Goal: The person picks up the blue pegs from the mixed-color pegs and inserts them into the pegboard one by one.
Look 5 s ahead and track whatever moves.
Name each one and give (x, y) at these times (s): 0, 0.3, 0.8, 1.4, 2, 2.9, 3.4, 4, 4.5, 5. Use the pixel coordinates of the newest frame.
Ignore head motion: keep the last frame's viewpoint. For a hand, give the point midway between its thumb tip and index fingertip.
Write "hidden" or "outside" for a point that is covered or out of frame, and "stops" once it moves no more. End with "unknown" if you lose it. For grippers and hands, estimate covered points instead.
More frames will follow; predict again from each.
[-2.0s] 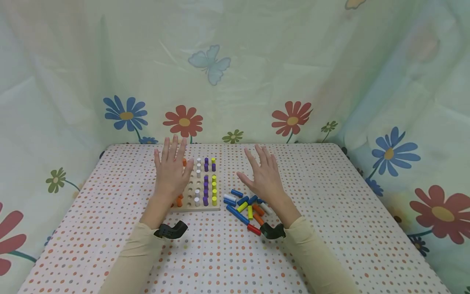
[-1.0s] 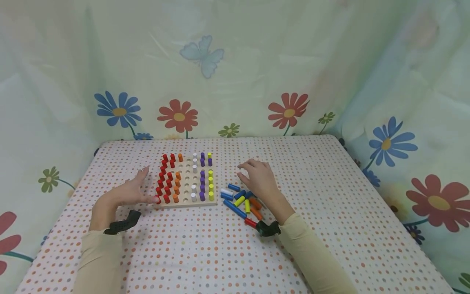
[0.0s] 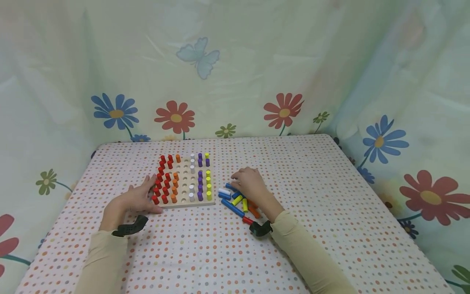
blue peg: (231, 187) (229, 186) (229, 184) (228, 182) (232, 175) (236, 173) (231, 169) (216, 158) (203, 153) (195, 154)
right hand: (242, 182) (240, 184) (239, 185) (237, 184) (240, 176) (244, 175) (241, 169) (226, 157) (213, 154) (206, 153)

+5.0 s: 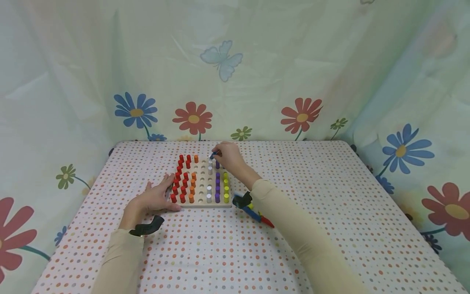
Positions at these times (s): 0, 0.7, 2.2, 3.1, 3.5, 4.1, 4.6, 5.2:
blue peg: (213, 155) (207, 158) (204, 160) stops
right hand: (224, 155) (217, 155) (213, 158) stops

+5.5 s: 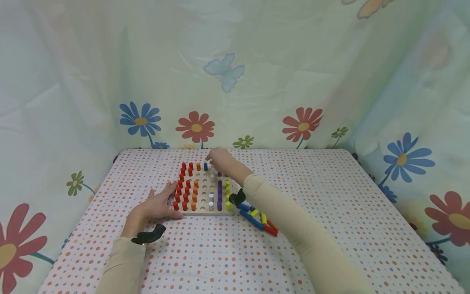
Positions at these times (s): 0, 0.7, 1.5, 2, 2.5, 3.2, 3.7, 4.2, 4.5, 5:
blue peg: hidden (264, 204) (264, 204) (264, 204) (263, 204) (263, 194) (261, 186) (246, 176) (229, 170) (214, 167)
right hand: (219, 162) (253, 168) (273, 192) (276, 202) (273, 205) (275, 195) (273, 185) (258, 176) (241, 171) (224, 165)

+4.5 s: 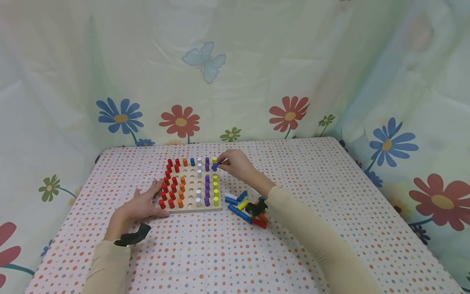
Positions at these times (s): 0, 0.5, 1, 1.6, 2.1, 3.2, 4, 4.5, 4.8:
blue peg: (216, 165) (200, 162) (192, 165) stops
right hand: (228, 165) (211, 161) (201, 163) (201, 166) (201, 166) (201, 167) (201, 164) (210, 163) (220, 163)

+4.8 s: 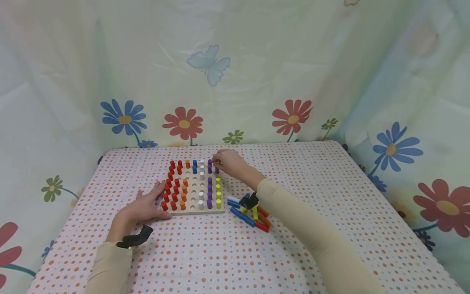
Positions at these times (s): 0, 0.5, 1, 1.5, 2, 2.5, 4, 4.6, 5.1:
blue peg: (234, 203) (234, 203) (234, 203) (234, 203) (234, 203) (233, 203) (235, 200) (242, 197) (247, 195)
white peg: (234, 199) (234, 199) (234, 199) (234, 199) (234, 199) (234, 199) (234, 191) (237, 189) (237, 189)
blue peg: (236, 212) (236, 212) (236, 212) (236, 212) (236, 212) (235, 212) (235, 204) (241, 202) (246, 199)
right hand: (223, 165) (238, 168) (247, 177) (250, 186) (252, 188) (242, 206) (246, 203) (252, 200) (258, 197)

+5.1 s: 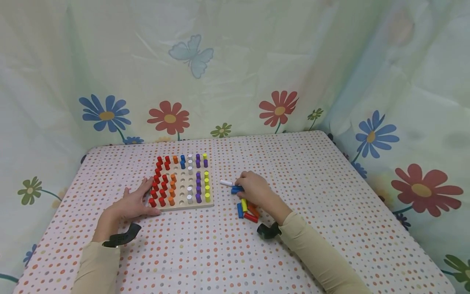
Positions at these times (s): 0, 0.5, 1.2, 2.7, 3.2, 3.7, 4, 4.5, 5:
blue peg: (236, 188) (237, 187) (237, 187) (234, 176) (214, 168) (191, 164) (186, 168) (184, 169) (182, 172)
right hand: (247, 190) (249, 186) (251, 187) (245, 174) (225, 166) (202, 164) (197, 168) (192, 168) (190, 170)

